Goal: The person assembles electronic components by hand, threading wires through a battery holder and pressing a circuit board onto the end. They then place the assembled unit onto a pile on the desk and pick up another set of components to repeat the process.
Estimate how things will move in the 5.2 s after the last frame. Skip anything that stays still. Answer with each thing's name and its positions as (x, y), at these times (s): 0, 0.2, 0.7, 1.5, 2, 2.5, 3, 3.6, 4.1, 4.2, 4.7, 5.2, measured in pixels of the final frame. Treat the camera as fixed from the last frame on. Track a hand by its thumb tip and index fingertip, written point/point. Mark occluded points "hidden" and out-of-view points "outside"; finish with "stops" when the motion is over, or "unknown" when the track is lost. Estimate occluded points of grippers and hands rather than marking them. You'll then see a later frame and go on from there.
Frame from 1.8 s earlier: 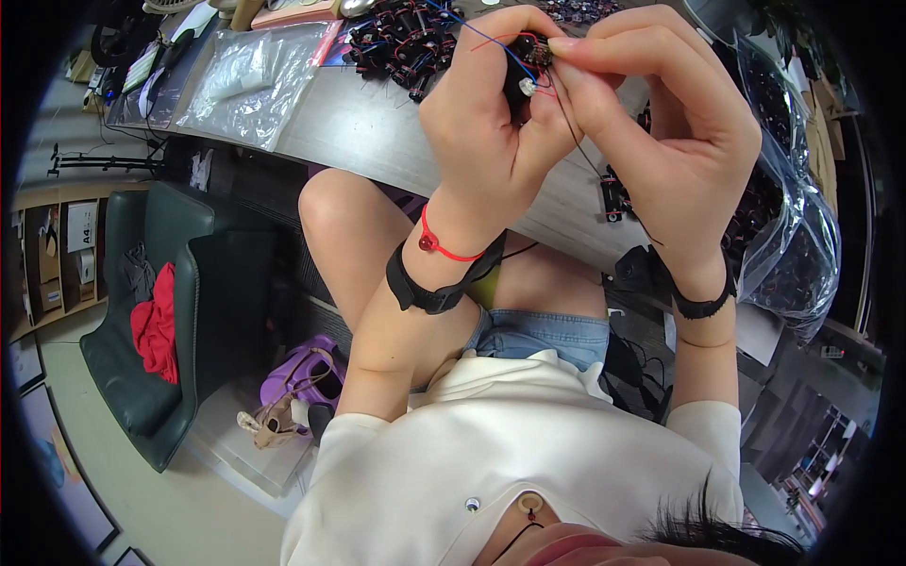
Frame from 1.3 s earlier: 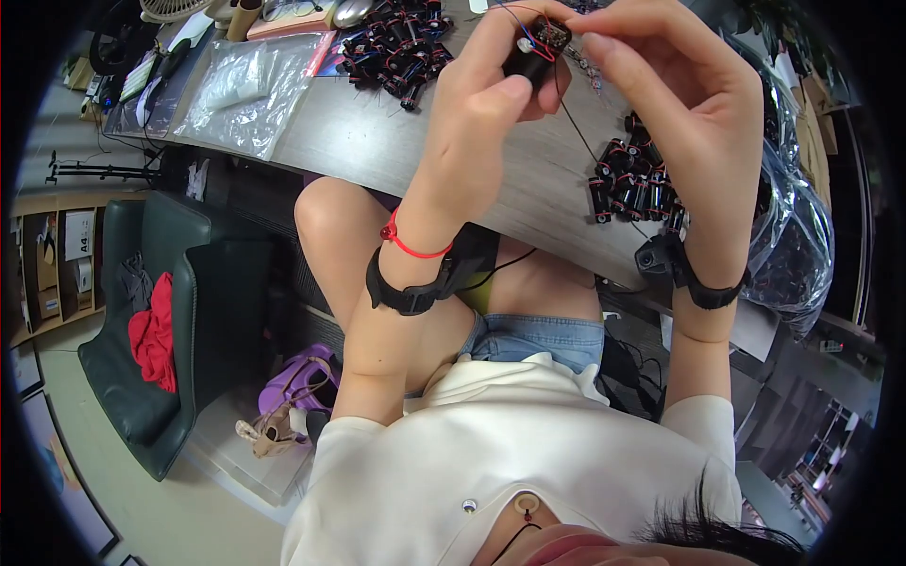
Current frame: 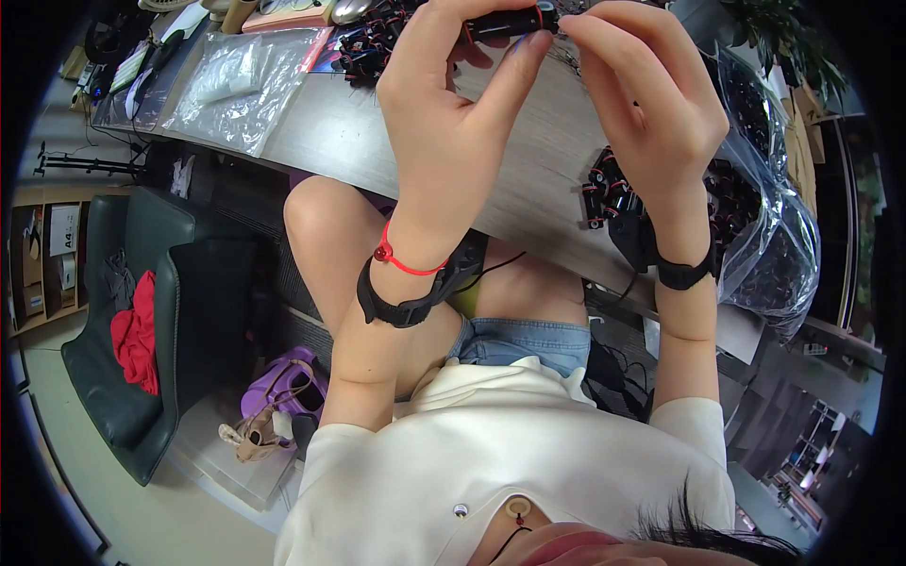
black cylindrical battery holder with red bands: (510, 23) (515, 24) (515, 32) (521, 37) (518, 35) (520, 35) (526, 43) (527, 40) (512, 52) (512, 50) (532, 67) (522, 63)
small circuit board with red, blue and black wires: (552, 18) (554, 20) (550, 25) (549, 30) (556, 30) (561, 28) (564, 34) (564, 33) (543, 44) (542, 41) (545, 59) (543, 55)
left hand: (537, 42)/outside (527, 44)/outside (543, 32)/(542, 15) (538, 32)/(545, 19) (515, 53)/(527, 8) (522, 52)/(528, 13) (526, 57)/(542, 24) (546, 36)/(556, 17) (514, 59)/(512, 58) (509, 58)/(509, 60) (512, 57)/(523, 70) (493, 39)/(516, 44)
right hand: (578, 56)/(568, 23) (579, 50)/(573, 20) (573, 51)/(567, 26) (577, 46)/(607, 41) (568, 53)/(572, 32) (563, 52)/(570, 24) (561, 56)/(556, 13) (564, 55)/(562, 17) (546, 60)/(545, 32) (538, 50)/(535, 26) (556, 74)/(550, 47) (546, 74)/(546, 43)

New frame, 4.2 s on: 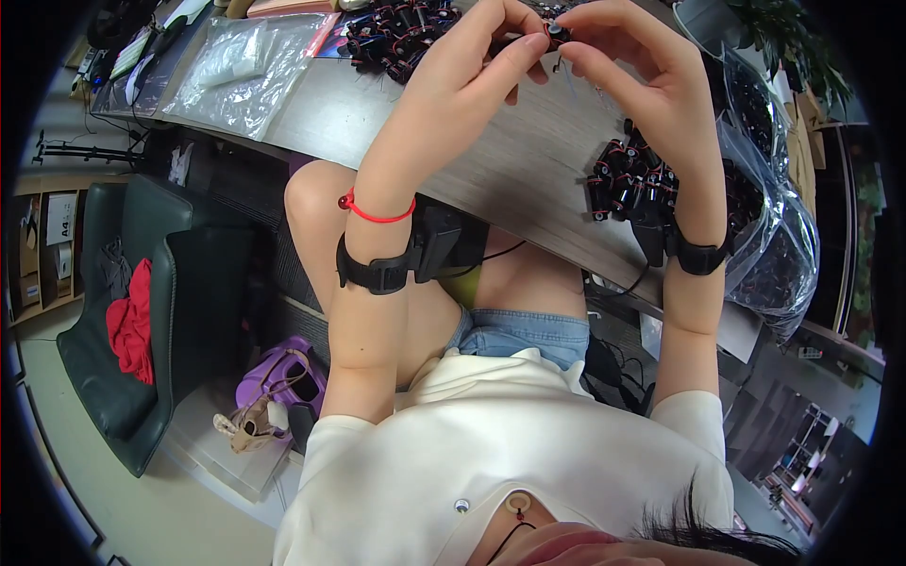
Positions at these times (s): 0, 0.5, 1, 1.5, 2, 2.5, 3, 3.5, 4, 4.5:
black cylindrical battery holder with red bands: (527, 38) (548, 55) (537, 52) (520, 10) (540, 43) (527, 14) (535, 15) (549, 27) (552, 33) (545, 34)
small circuit board with red, blue and black wires: (556, 31) (561, 48) (558, 45) (548, 2) (556, 3) (565, 5) (570, 12) (582, 23) stops
left hand: (522, 47)/(522, 49) (528, 45)/(538, 59) (508, 27)/(530, 33) (527, 29)/(528, 7) (531, 29)/(556, 15) (534, 29)/outside (541, 26)/(534, 12) (552, 40)/(545, 27) (555, 45)/(549, 33) (552, 44)/(523, 37)
right hand: (554, 39)/(552, 15) (573, 63)/(567, 36) (562, 63)/(562, 33) (624, 59)/(657, 24) (607, 90)/(650, 112) (634, 34)/outside (630, 44)/(616, 10) (628, 45)/(615, 17) (635, 55)/(620, 26) (606, 51)/(595, 4)

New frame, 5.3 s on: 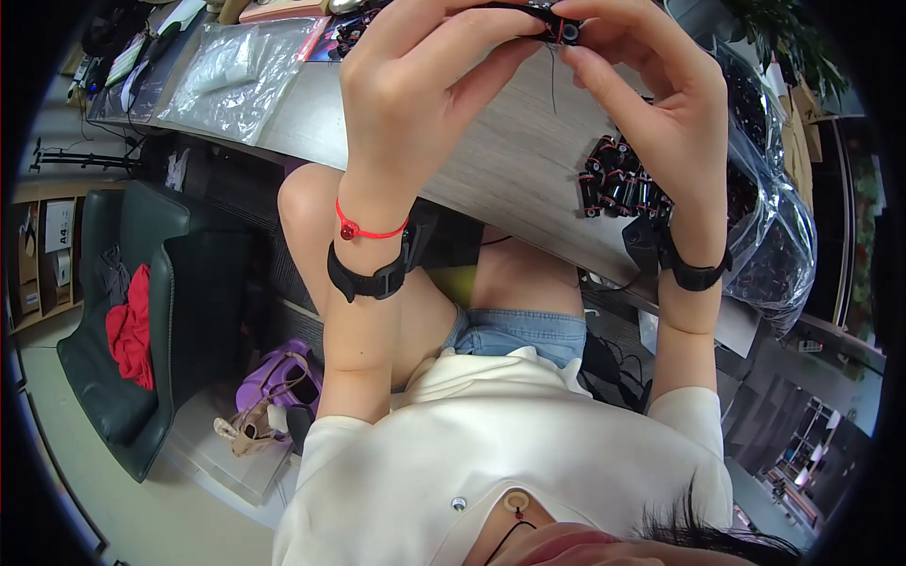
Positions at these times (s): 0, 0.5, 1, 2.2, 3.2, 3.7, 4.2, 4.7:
black cylindrical battery holder with red bands: (539, 27) (519, 23) (517, 17) (503, 7) (504, 13) (514, 19) (510, 27) (524, 25)
small circuit board with red, blue and black wires: (569, 28) (549, 20) (544, 15) outside (544, 4) (554, 11) (554, 20) (562, 24)
left hand: (543, 38)/(523, 29) (501, 27)/(493, 14) (489, 23)/(486, 3) (515, 23)/outside (518, 28)/(510, 10) (528, 37)/(536, 12) (534, 33)/(536, 12) (529, 40)/(497, 25)
right hand: (571, 54)/(561, 9) (578, 43)/(571, 24) (532, 24)/(536, 6) (574, 7)/outside (593, 32)/outside (593, 33)/(570, 3) (578, 42)/(563, 2) (564, 44)/(556, 12)

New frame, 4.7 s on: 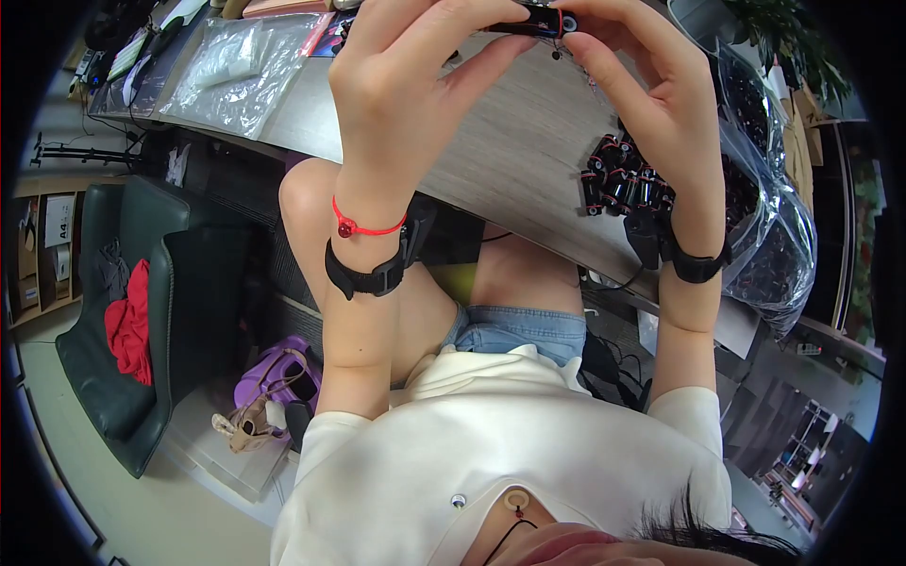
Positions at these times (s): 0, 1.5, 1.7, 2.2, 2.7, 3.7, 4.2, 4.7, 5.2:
black cylindrical battery holder with red bands: (531, 21) (498, 31) (499, 33) (504, 61) (513, 20) (524, 10) (549, 21) (552, 26) (556, 60)
small circuit board with red, blue and black wires: (569, 21) (524, 31) (525, 33) (519, 70) (554, 42) (577, 17) (597, 44) (596, 51) (595, 62)
left hand: (536, 35)/(506, 20) (477, 9)/(470, 2) (481, 8)/outside (484, 17)/(472, 8) (509, 3)/outside (562, 48)/outside (564, 79)/outside (572, 86)/outside (580, 87)/(539, 80)
right hand: (570, 41)/(562, 9) (536, 60)/(534, 22) (544, 55)/(534, 29) (531, 66)/(525, 44) (588, 45)/(577, 32) (588, 16)/(587, 12) (641, 41)/(645, 31) (607, 51)/(606, 39) unknown

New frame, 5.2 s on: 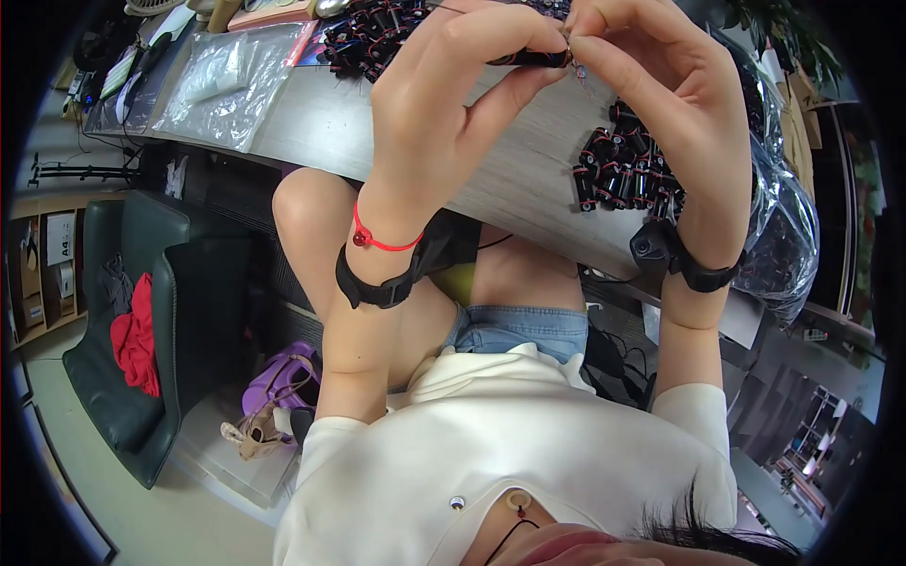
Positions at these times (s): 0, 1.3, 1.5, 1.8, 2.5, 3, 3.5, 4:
black cylindrical battery holder with red bands: (528, 55) (514, 71) (513, 68) (518, 72) (513, 41) (522, 34) (525, 27) (524, 21)
small circuit board with red, blue and black wires: (569, 54) (564, 61) (563, 58) (567, 63) (566, 42) (557, 3) (550, 11) (541, 14)
left hand: (557, 81)/(509, 78) (558, 81)/(515, 49) (553, 80)/(508, 49) (557, 84)/(521, 54) (558, 63)/(525, 6) (580, 41)/outside (514, 36)/outside (496, 35)/outside

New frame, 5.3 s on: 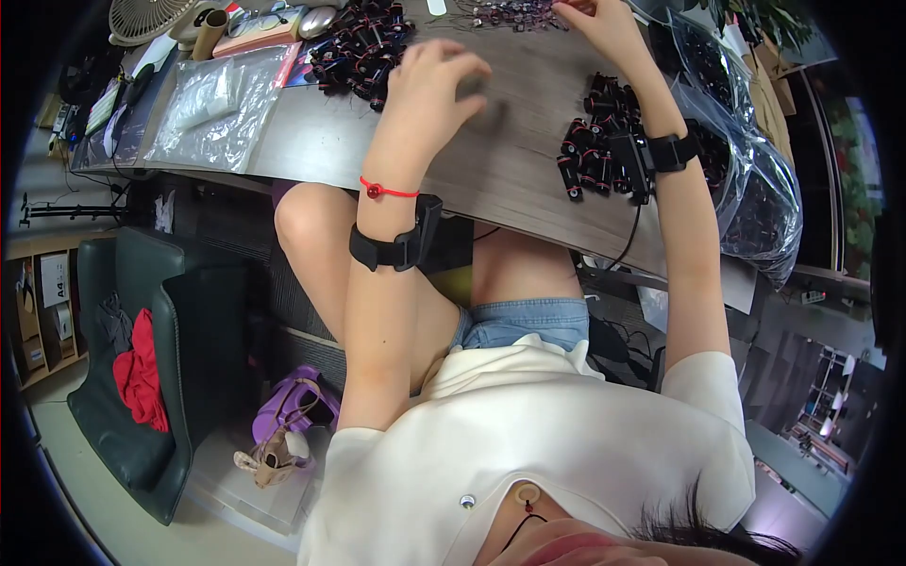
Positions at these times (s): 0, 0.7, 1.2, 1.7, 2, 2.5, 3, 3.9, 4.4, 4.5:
black cylindrical battery holder with red bands: hidden hidden hidden hidden hidden hidden (611, 67) (476, 36) (461, 53) (467, 57)
small circuit board with red, blue and black wires: hidden hidden outside (600, 0) (665, 12) hidden hidden (541, 20) (515, 18) (516, 17)
small circuit board with thin wires: hidden hidden hidden (509, 37) outside hidden hidden hidden hidden hidden
left hand: (461, 81)/(472, 55) (436, 67)/(452, 62) (483, 22)/(474, 15) (529, 23)/(524, 22) outside (598, 67)/(595, 49) (609, 73)/(607, 63) (485, 29)/(502, 20) (502, 32)/(506, 26) (505, 31)/(506, 24)
right hand: (559, 7)/(561, 6) outside outside outside outside outside outside (569, 6)/outside (521, 26)/(516, 15) (523, 26)/(520, 15)

